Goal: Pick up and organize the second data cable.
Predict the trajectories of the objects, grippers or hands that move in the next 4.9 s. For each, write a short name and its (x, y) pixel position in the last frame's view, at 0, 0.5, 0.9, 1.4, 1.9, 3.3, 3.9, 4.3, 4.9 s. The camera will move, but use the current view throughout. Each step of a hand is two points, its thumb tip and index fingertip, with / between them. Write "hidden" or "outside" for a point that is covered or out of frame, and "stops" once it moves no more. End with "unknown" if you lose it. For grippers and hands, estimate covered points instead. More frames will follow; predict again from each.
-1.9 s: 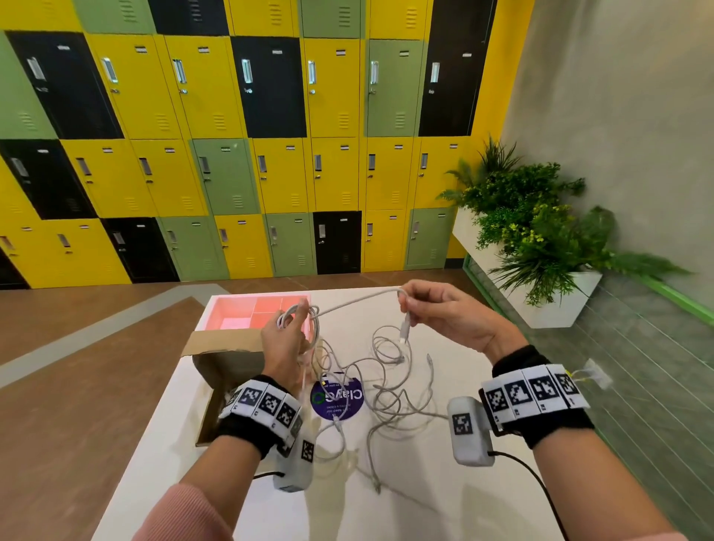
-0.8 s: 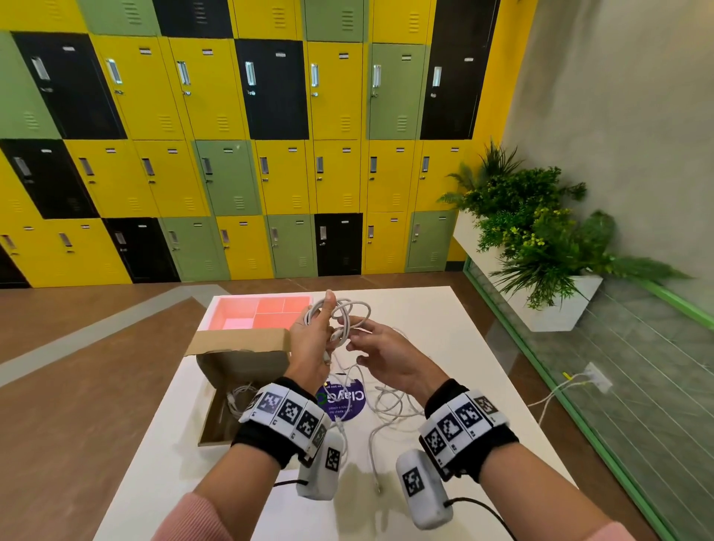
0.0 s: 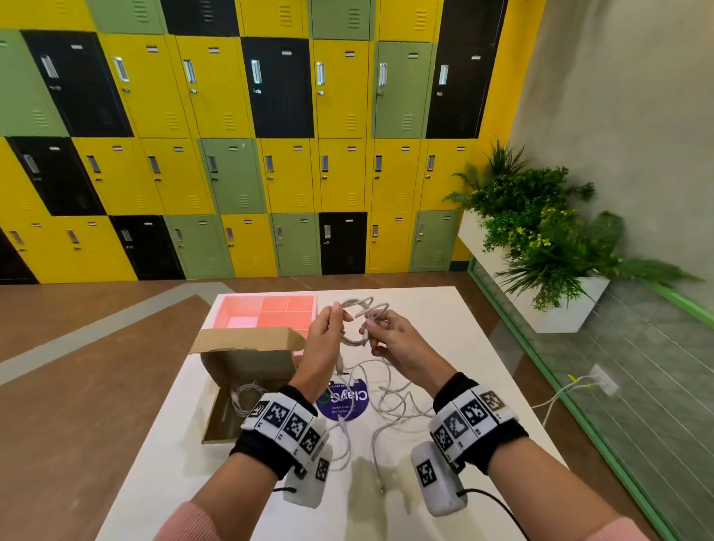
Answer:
white data cable: (357, 321) (360, 335) (353, 330) (333, 326) (339, 327) (360, 339) (366, 348) (363, 345) (347, 345)
left hand: (339, 300)/(352, 319) (355, 326)/(366, 315) (344, 305)/(349, 311) (315, 300)/(318, 307) (323, 300)/(326, 308) (355, 306)/(349, 309) (362, 321)/(361, 335) (371, 335)/(364, 332) (359, 323)/(341, 328)
right hand: (366, 322)/(364, 316) (369, 325)/(363, 324) (360, 339)/(362, 311) (369, 365)/(362, 336) (396, 385)/(390, 376) (373, 308)/(369, 340) (374, 309)/(377, 344) (378, 308)/(358, 344) (359, 346)/(355, 347)

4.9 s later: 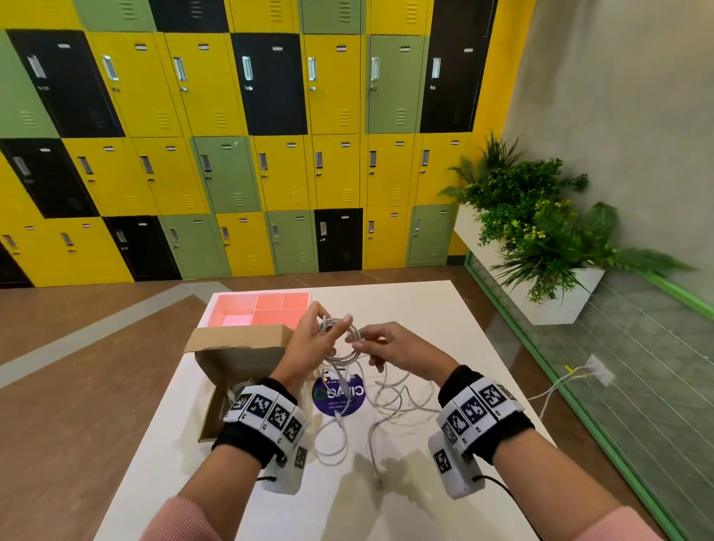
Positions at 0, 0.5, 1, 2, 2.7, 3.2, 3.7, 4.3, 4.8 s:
white data cable: (340, 340) (332, 332) (340, 336) (326, 321) (325, 314) (342, 327) (348, 335) (341, 326) (335, 328)
left hand: (351, 318)/(334, 323) (337, 312)/(323, 318) (333, 311)/(332, 333) (337, 338)/(316, 328) (335, 329)/(312, 324) (352, 332)/(352, 330) (356, 323)/(362, 328) (356, 319)/(351, 326) (348, 323)/(349, 321)
right hand: (352, 341)/(349, 343) (365, 323)/(361, 332) (373, 312)/(367, 326) (388, 327)/(384, 337) (380, 320)/(374, 335) (377, 317)/(367, 322) (352, 331)/(353, 331) (356, 329)/(342, 334) (348, 350)/(349, 327)

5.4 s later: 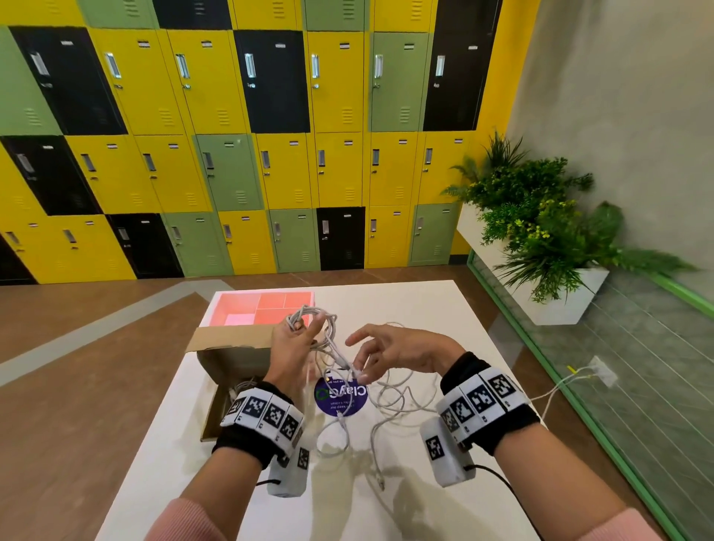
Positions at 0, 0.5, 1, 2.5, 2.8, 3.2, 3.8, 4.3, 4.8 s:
white data cable: (316, 328) (315, 323) (324, 320) (357, 328) (358, 326) (358, 334) (355, 339) (355, 342) (363, 332)
left hand: (324, 313)/(326, 317) (323, 300)/(322, 310) (293, 300)/(306, 317) (350, 315)/(355, 324) (349, 315)/(359, 328) (346, 319)/(354, 328) (346, 317)/(351, 328) (346, 317)/(360, 330) (361, 323)/(360, 329)
right hand: (363, 382)/(346, 348) (359, 400)/(356, 378) (341, 351)/(343, 360) (363, 324)/(354, 326) (361, 316)/(355, 331) (355, 331)/(355, 345) (354, 338)/(347, 349) (351, 357)/(343, 354) (365, 337)/(363, 340)

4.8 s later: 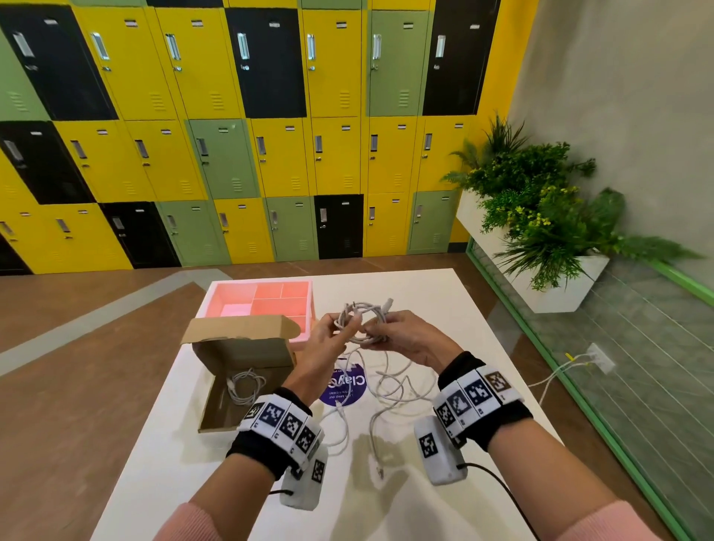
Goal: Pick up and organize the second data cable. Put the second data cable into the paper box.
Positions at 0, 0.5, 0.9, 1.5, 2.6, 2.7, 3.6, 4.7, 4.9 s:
white data cable: (361, 322) (372, 329) (380, 318) (377, 334) (246, 393) (241, 394) (228, 403) (243, 403) (243, 403)
grey-white data cable: (389, 387) (389, 387) (389, 387) (389, 387) (389, 387) (389, 387) (389, 387) (389, 387) (399, 362)
left hand: (359, 314)/(358, 319) (357, 318)/(369, 337) (368, 311)/(379, 318) (336, 333)/(344, 333) (229, 392)/(226, 394) (227, 396)/(223, 396) (227, 398)/(222, 390) (380, 427)/(368, 422) (387, 407)/(387, 411)
right hand: (364, 328)/(361, 331) (370, 321)/(372, 324) (375, 317)/(383, 319) (383, 326)/(388, 333) (264, 402)/(274, 392) (261, 400)/(272, 392) (262, 399)/(272, 397) (418, 439)/(410, 425) (420, 420)/(412, 395)

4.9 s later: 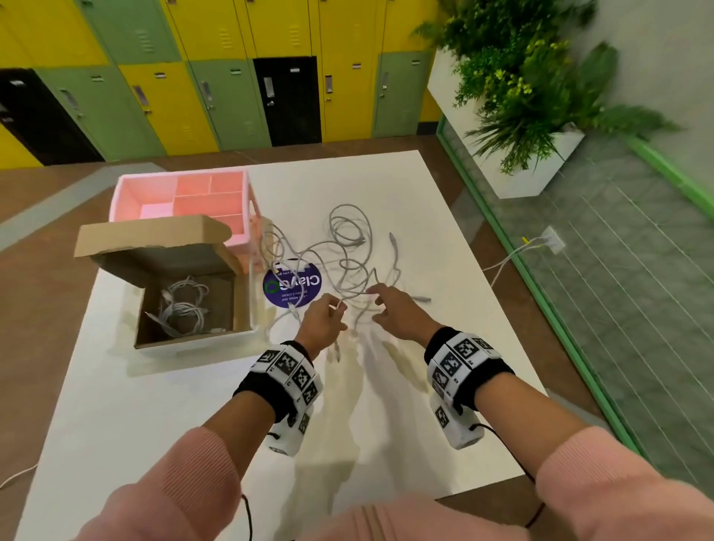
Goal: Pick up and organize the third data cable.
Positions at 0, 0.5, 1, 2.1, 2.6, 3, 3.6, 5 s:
grey-white data cable: (353, 259) (346, 241) (370, 237) (338, 220) (350, 151) (364, 163) (348, 200) (375, 199)
left hand: (340, 306)/(341, 309) (307, 216)/(320, 226) (270, 191)/(289, 198) (212, 87)/(237, 83) (251, 139)/(270, 145) (326, 174)/(335, 189) (284, 142)/(308, 152) (291, 167)/(311, 196)
right hand: (375, 316)/(367, 292) (359, 243)/(357, 240) (386, 223)/(388, 224) (343, 230)/(341, 233) (384, 56)/(371, 70) (384, 52)/(367, 57) (379, 261)/(367, 260) (383, 84)/(372, 114)

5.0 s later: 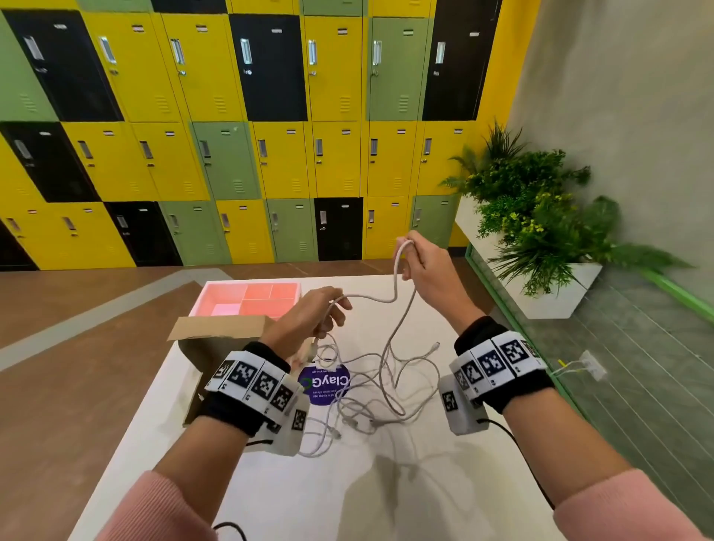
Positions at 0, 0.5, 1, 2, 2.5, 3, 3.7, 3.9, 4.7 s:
grey-white data cable: (399, 312) (383, 338) (372, 363) (379, 344) (386, 365) (391, 384) (401, 371) (392, 362) (381, 346)
left hand: (338, 287)/(349, 307) (324, 258)/(346, 260) (347, 294)/(364, 292) (349, 284)/(380, 300) (353, 279)/(382, 275) (351, 284)/(364, 279) (374, 301)/(390, 317) (367, 301)/(387, 316) (361, 296)/(357, 315)
right hand: (404, 239)/(396, 255) (377, 326)/(374, 318) (356, 322)/(361, 340) (375, 284)/(375, 307) (381, 318)/(383, 331) (371, 348)/(369, 357) (364, 317)/(371, 318) (366, 306)/(381, 303) (366, 296)/(374, 316)

